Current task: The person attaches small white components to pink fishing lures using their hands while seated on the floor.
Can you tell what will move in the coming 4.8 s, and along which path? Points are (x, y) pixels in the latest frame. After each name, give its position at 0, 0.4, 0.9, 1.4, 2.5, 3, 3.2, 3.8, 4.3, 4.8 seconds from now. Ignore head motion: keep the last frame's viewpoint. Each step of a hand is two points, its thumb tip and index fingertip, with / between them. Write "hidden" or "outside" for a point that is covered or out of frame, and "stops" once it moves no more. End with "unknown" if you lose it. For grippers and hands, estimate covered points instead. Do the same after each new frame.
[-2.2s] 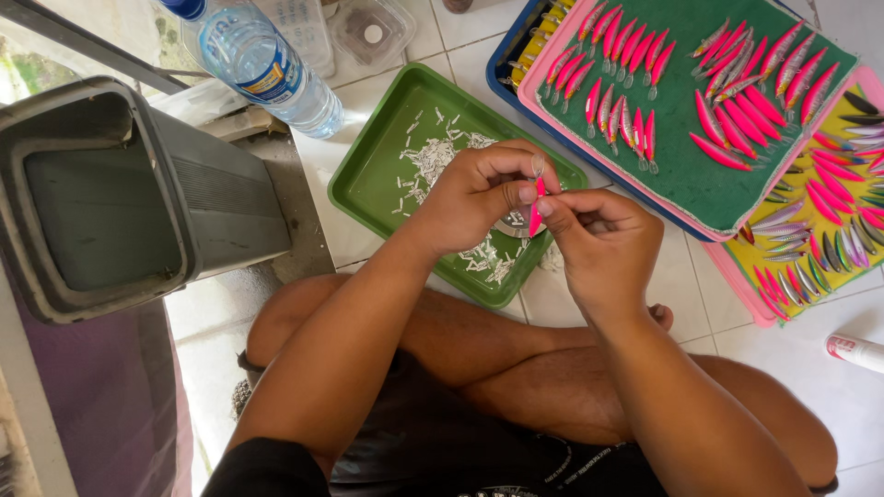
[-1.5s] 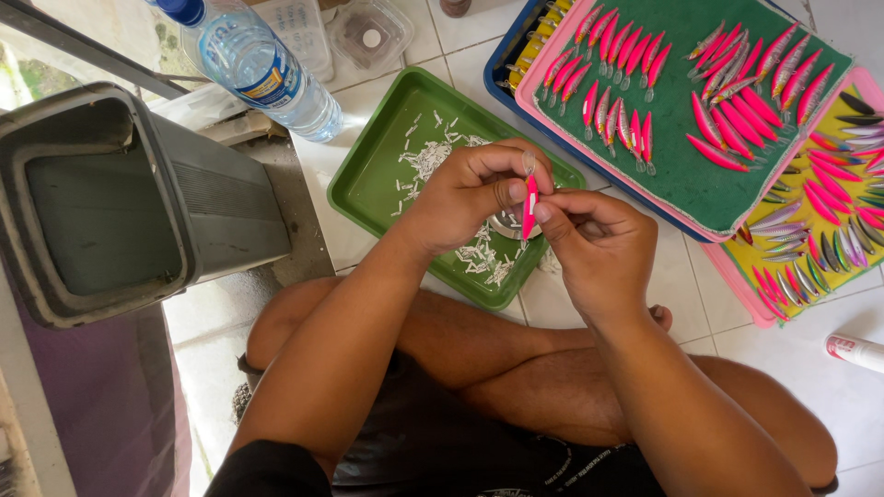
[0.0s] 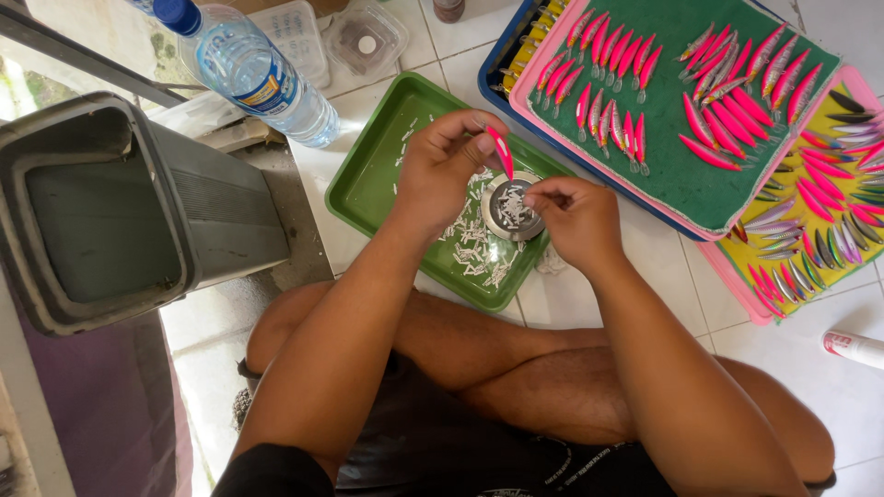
pink fishing lure: (503, 152) (498, 144) (499, 145) (494, 142) (507, 138) (552, 151) (572, 134) (607, 73) hidden hidden
left hand: (494, 135)/(504, 127) (489, 126)/(497, 118) (490, 126)/(498, 118) (484, 124)/(492, 117) (497, 140)/(485, 130) (536, 171)/(539, 167) (551, 196)/(563, 158) (474, 126)/(476, 111) (478, 126)/(483, 117) (477, 123)/(484, 118)
right hand: (526, 195)/(527, 190) (530, 212)/(519, 213) (531, 213)/(518, 217) (536, 198)/(522, 194) (517, 187)/(511, 183) (533, 178)/(523, 176) (555, 164)/(552, 156) (599, 95)/(607, 92) (568, 125)/(573, 124) (562, 116)/(567, 115)

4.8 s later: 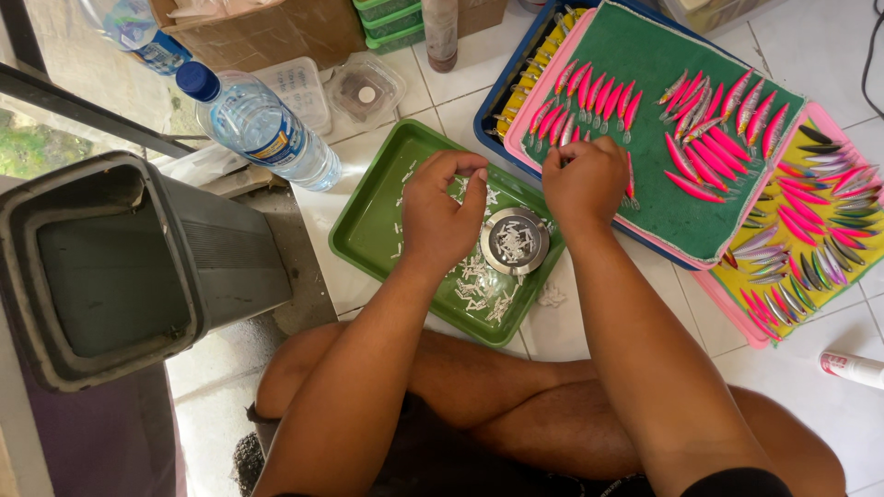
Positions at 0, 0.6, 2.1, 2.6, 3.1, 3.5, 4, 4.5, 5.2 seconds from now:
pink fishing lure: (559, 126) (526, 195) (460, 163) (459, 166) (487, 202) (504, 233) (500, 235) stops
small white lure component: hidden hidden hidden (470, 268) (537, 234) (554, 239) (557, 240) (548, 234) (545, 231)
left hand: (479, 172)/(486, 167) (521, 211)/(530, 196) (474, 179)/(479, 173) (469, 184)/(479, 181) (517, 209)/(527, 199) (552, 243)/(550, 230) (551, 239)/(551, 229) (547, 236)/(546, 230) (547, 231)/(546, 227)
right hand: (555, 157)/(560, 156) (537, 164)/(544, 172) (492, 236)/(487, 237) (481, 278)/(472, 268) (535, 233)/(542, 228) (558, 234)/(556, 255) (557, 240)/(555, 254) (551, 237)/(549, 233) (551, 233)/(550, 229)

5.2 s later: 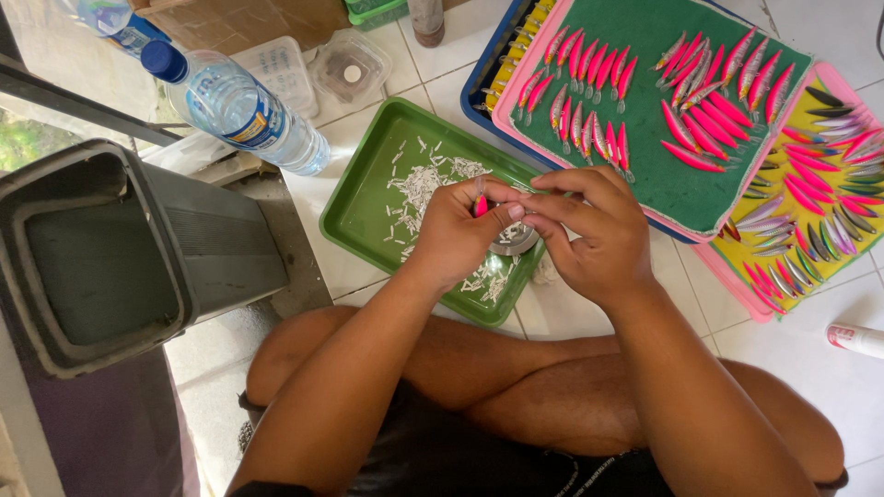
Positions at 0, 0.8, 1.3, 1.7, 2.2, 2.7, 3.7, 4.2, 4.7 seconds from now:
pink fishing lure: (481, 206) (436, 171) (425, 164) (427, 165) (426, 166) (444, 178) stops
small white lure component: (522, 204) hidden hidden hidden hidden (488, 177) stops
left hand: (525, 205)/(525, 200) (477, 158)/(478, 151) (464, 149)/(465, 142) (467, 150)/(467, 144) (471, 153)/(471, 146) (490, 178)/(489, 167) stops
right hand: (526, 206)/(524, 201) (519, 205)/(515, 202) (512, 230)/(509, 234) (522, 228)/(514, 228) (522, 218)/(500, 211) (505, 209)/(505, 191) (520, 227)/(507, 223) (510, 235)/(506, 230) (518, 229)/(500, 218)

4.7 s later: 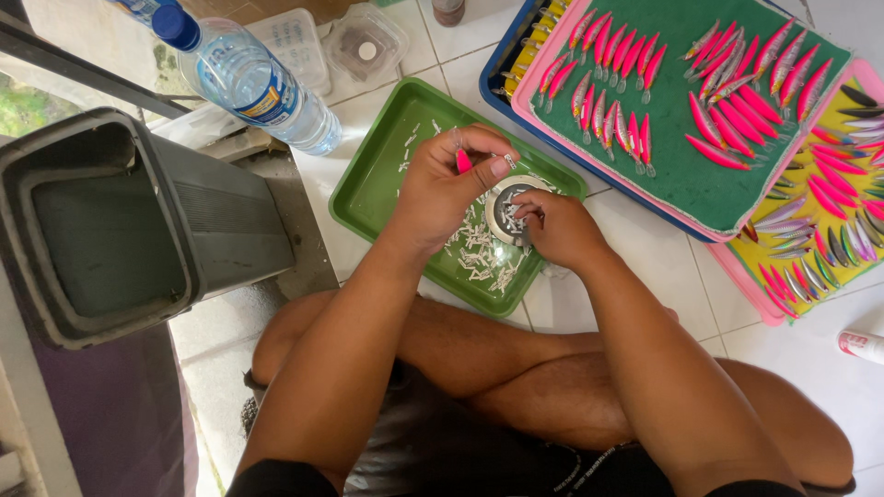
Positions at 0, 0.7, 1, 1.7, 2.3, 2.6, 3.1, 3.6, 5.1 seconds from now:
pink fishing lure: (463, 160) (463, 160) (462, 161) (464, 161) (465, 160) (465, 161) (465, 162) (464, 162) (480, 180)
small white lure component: (510, 160) (509, 161) (509, 162) (509, 161) (512, 161) (510, 161) (511, 161) (510, 161) (528, 190)
left hand: (512, 162)/(512, 151) (512, 163)/(511, 151) (512, 163)/(510, 154) (512, 164)/(511, 153) (512, 162)/(513, 153) (512, 162)/(513, 153) (513, 164)/(512, 152) (513, 164)/(512, 152) (534, 196)/(534, 183)
right hand: (533, 219)/(515, 207) (532, 218)/(517, 209) (547, 197)/(537, 196) (545, 196)/(541, 180) (529, 210)/(528, 177) (528, 207)/(525, 182) (524, 216)/(518, 197) (529, 213)/(516, 207) (537, 196)/(526, 199)

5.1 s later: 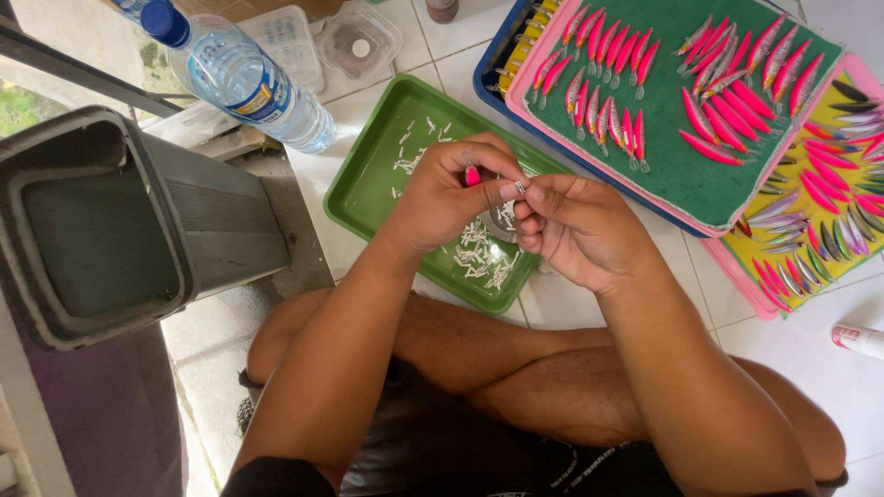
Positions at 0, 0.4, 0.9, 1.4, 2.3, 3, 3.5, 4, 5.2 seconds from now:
pink fishing lure: (472, 175) (474, 179) (475, 149) (500, 150) (518, 166) (520, 165) (522, 163) (521, 163) (508, 166)
small white lure component: (521, 185) (520, 197) (538, 188) (549, 163) (524, 170) (525, 169) (527, 167) (528, 168) (511, 169)
left hand: (526, 191)/(527, 178) (528, 198)/(527, 188) (471, 156)/(517, 117) (501, 158)/(503, 126) (524, 173)/(528, 150) (524, 173)/(530, 147) (527, 170)/(532, 141) (526, 166)/(533, 142) (505, 153)/(520, 149)
right hand: (531, 191)/(520, 194) (528, 202)/(521, 209) (547, 178)/(548, 170) (552, 171)/(563, 163) (534, 168)/(532, 174) (536, 166)/(535, 176) (536, 165)/(535, 175) (539, 165)/(533, 176) (518, 179)/(520, 175)

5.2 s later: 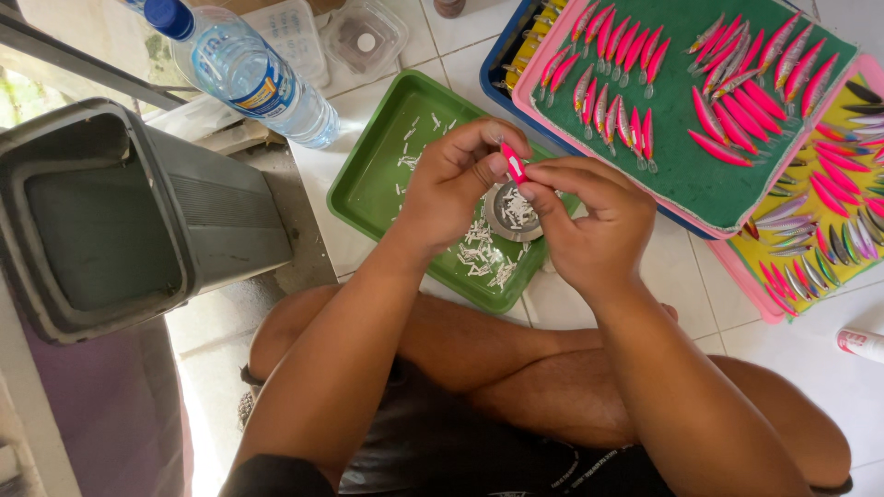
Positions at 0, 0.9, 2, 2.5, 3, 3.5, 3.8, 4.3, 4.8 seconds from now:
pink fishing lure: (512, 164) (515, 187) (516, 188) (513, 181) (516, 153) (546, 158) (508, 132) (573, 81) (568, 75)
small white lure component: (515, 167) (516, 183) (519, 185) (515, 178) hidden hidden hidden hidden hidden
left hand: (510, 151)/(525, 147) (516, 169)/(527, 170) (517, 175)/(527, 172) (516, 167)/(529, 161) (513, 151)/(511, 134) (529, 181)/(528, 165) (505, 159)/(507, 140) (498, 146)/(497, 133) (487, 140)/(491, 126)
right hand: (523, 178)/(525, 174) (520, 188)/(532, 178) (524, 179)/(528, 186) (514, 185)/(526, 178) (528, 173)/(529, 156) (563, 153)/(570, 139) (504, 194)/(531, 170) (573, 122)/(576, 114) (549, 112)/(561, 108)

